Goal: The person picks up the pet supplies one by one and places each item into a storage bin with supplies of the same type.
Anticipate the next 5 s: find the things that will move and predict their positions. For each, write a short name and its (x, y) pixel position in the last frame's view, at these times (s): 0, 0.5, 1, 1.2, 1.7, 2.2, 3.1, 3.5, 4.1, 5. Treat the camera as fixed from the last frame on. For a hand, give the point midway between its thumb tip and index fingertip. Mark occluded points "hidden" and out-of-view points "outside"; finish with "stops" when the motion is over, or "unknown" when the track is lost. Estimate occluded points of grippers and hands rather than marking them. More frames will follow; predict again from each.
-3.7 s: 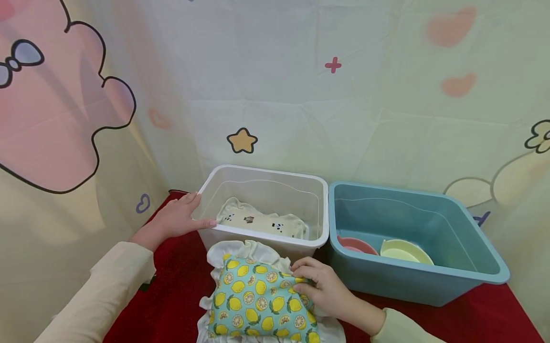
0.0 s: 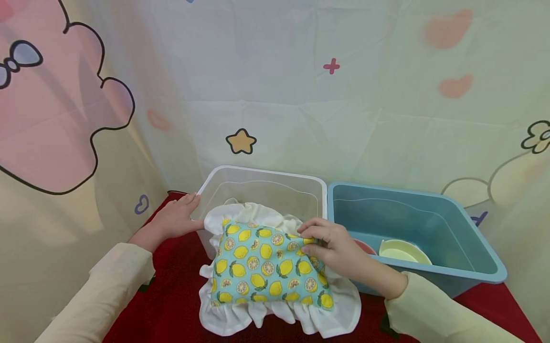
lemon-print pillow with white ruffle: (269, 266) (269, 257) (269, 246) (269, 244) (270, 237) (271, 230) (268, 222) (267, 216) (263, 206) (266, 193)
right hand: (300, 241) (301, 234) (302, 224) (302, 222) (302, 216) (302, 211) (298, 203) (296, 197) (294, 191) (297, 179)

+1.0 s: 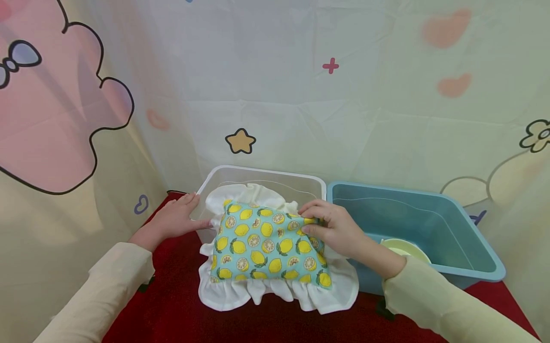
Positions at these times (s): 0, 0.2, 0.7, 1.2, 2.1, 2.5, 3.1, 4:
lemon-print pillow with white ruffle: (268, 245) (268, 243) (270, 236) (271, 230) (267, 221) (267, 215) (263, 206) (265, 193)
right hand: (302, 223) (302, 222) (301, 215) (301, 210) (297, 202) (295, 197) (294, 191) (296, 179)

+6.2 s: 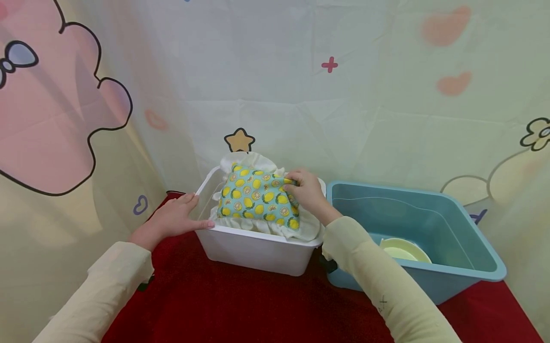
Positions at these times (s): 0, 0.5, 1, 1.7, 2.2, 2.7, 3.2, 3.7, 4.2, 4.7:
lemon-print pillow with white ruffle: (258, 196) (254, 200) (251, 204) (249, 208) (249, 211) (250, 213) stops
right hand: (286, 183) (282, 186) (278, 191) (275, 195) (274, 198) (273, 201) (273, 203) (275, 206) stops

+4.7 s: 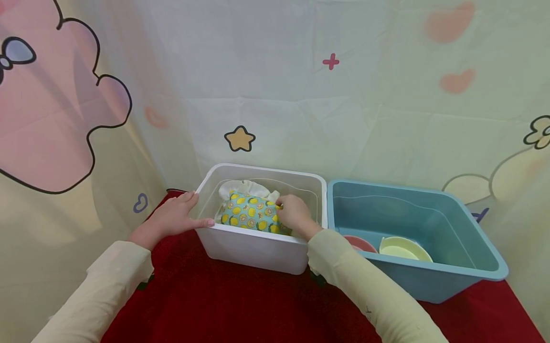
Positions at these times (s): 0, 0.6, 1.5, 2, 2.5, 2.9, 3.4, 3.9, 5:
right hand: (280, 205) (275, 203) (270, 213) (272, 212) (273, 211) (275, 209) (279, 204) (292, 193) (323, 183)

